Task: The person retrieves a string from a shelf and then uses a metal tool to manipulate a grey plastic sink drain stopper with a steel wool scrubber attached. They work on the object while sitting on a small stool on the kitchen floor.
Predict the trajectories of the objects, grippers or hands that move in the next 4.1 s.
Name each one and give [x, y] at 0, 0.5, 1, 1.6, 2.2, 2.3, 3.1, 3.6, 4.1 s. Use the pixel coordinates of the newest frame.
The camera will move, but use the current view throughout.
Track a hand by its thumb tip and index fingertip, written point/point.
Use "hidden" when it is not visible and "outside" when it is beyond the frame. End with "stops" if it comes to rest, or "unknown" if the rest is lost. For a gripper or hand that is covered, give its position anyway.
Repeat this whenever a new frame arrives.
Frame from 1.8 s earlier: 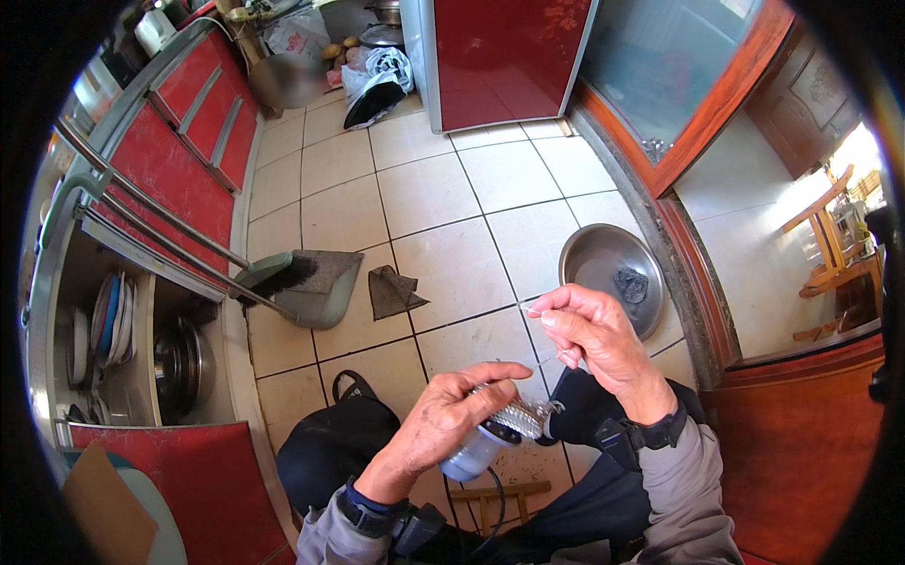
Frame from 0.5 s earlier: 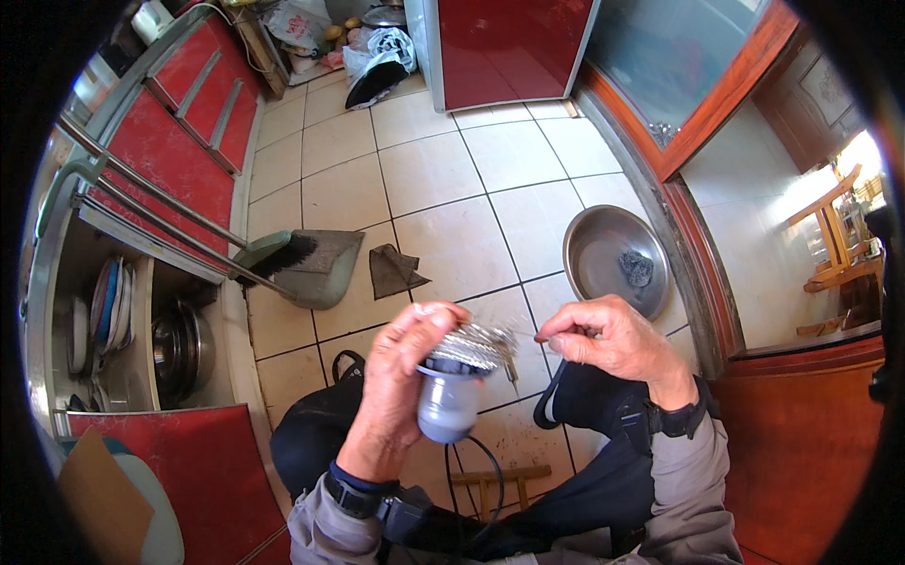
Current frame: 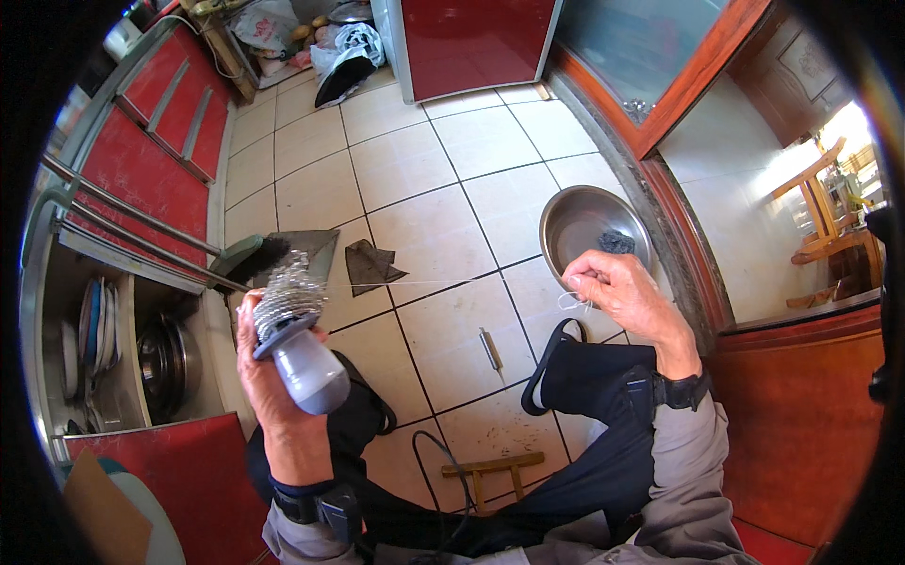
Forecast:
grey-blue plastic handle with steel scrubber: [298, 343] [243, 341] [180, 368] [180, 362] [173, 358] [172, 358] [157, 368] [351, 362] [443, 375]
thin white string: [460, 281] [442, 269] [425, 281] [467, 304] [467, 329] [467, 332] [458, 354] [452, 344] [436, 316]
left hand: [241, 308]/[259, 291] [198, 331]/[211, 311] [158, 368]/[161, 347] [163, 358]/[166, 344] [156, 356]/[158, 341] [155, 356]/[156, 340] [139, 353]/[144, 330] [317, 303]/[331, 304] [453, 333]/[449, 323]
right hand: [573, 278]/[572, 282] [611, 257]/[614, 259] [636, 256]/[637, 256] [730, 286]/[729, 292] [745, 327]/[744, 327] [748, 329]/[747, 330] [738, 362]/[734, 370] [655, 290]/[648, 278] [444, 340]/[447, 309]

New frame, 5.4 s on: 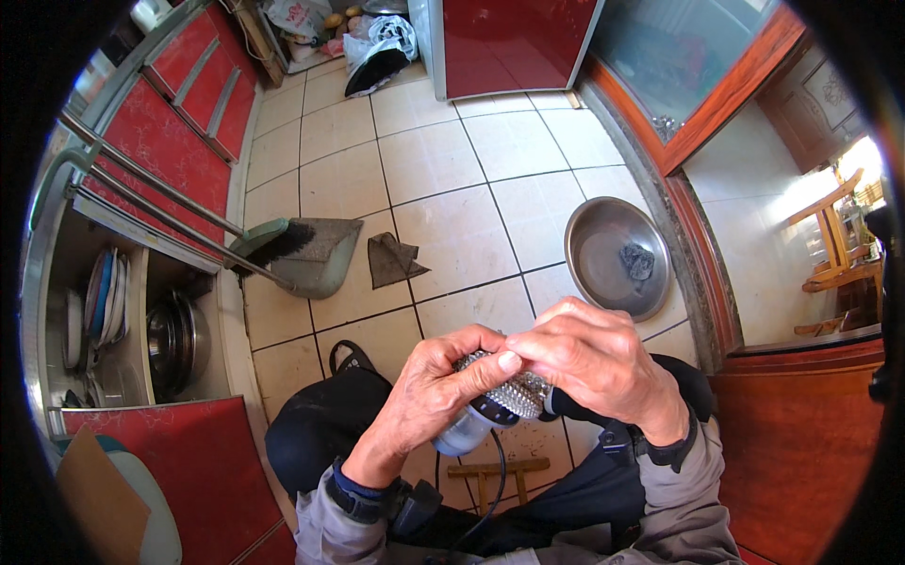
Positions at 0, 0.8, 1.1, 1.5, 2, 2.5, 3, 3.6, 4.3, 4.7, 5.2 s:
grey-blue plastic handle with steel scrubber: [488, 410] [482, 403] [481, 403] [486, 408] [488, 409] [405, 348] [436, 346] [467, 359] [498, 376] [492, 382] [481, 380]
thin white string: hidden [514, 350] [518, 345] [525, 345] [520, 348] [531, 397] [544, 470] [533, 458] [510, 315] [501, 326] [500, 325]
left hand: [512, 354]/[518, 361] [493, 353]/[501, 355] [495, 352]/[502, 355] [516, 359]/[516, 339] [502, 356]/[507, 358] [360, 284]/[387, 299] [394, 284]/[422, 294] [451, 304]/[469, 305] [498, 337]/[505, 316] [505, 345]/[506, 328] [488, 336]/[498, 336]
right hand: [530, 363]/[522, 337] [529, 356]/[531, 347] [533, 349]/[539, 342] [539, 347]/[544, 337] [539, 349]/[544, 341] [604, 370]/[607, 365] outside [554, 448]/[549, 439] [523, 323]/[529, 313] [515, 334]/[522, 322] [512, 341]/[521, 329]

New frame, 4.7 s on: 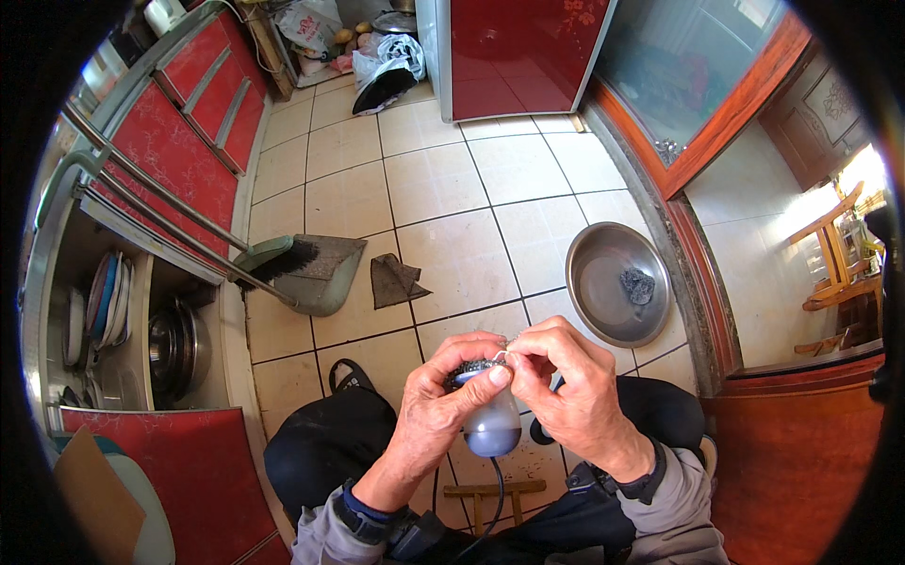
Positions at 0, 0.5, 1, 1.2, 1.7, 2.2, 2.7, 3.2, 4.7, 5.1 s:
grey-blue plastic handle with steel scrubber: [489, 408] [479, 406] [483, 393] [493, 390] [495, 381] [488, 379] [482, 368] [498, 363] [491, 378] [494, 377]
thin white string: [499, 355] [499, 354] [517, 343] [521, 343] [527, 333] [525, 342] [526, 334] [541, 326] [522, 346] [523, 345]
left hand: [502, 373]/[504, 356] [486, 364]/[496, 364] [472, 359]/[488, 341] [479, 364]/[488, 331] [464, 342]/[481, 325] [455, 338]/[474, 324] [441, 330]/[467, 315] [444, 359]/[460, 317] [452, 361]/[468, 319] [454, 361]/[470, 320]
right hand: [512, 363]/[519, 352] [510, 369]/[519, 359] [529, 353]/[537, 345] [539, 349]/[544, 342] [545, 339]/[545, 332] [549, 343]/[552, 339] [539, 342]/[552, 334] [561, 331]/[558, 325] [541, 353]/[549, 340] unknown

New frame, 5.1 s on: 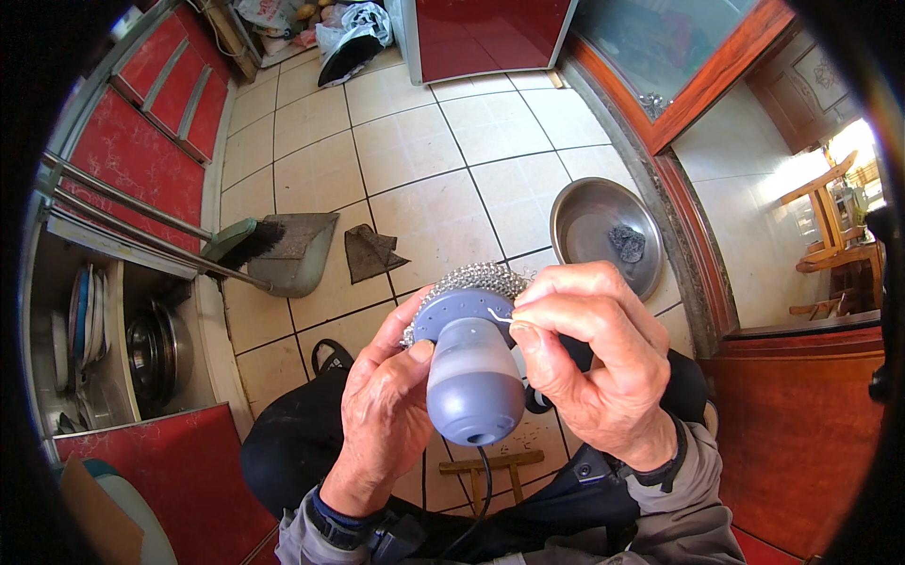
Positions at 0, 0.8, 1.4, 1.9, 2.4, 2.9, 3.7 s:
grey-blue plastic handle with steel scrubber: [471, 356] [474, 356] [476, 358] [475, 359] [477, 359] [481, 357] [489, 360]

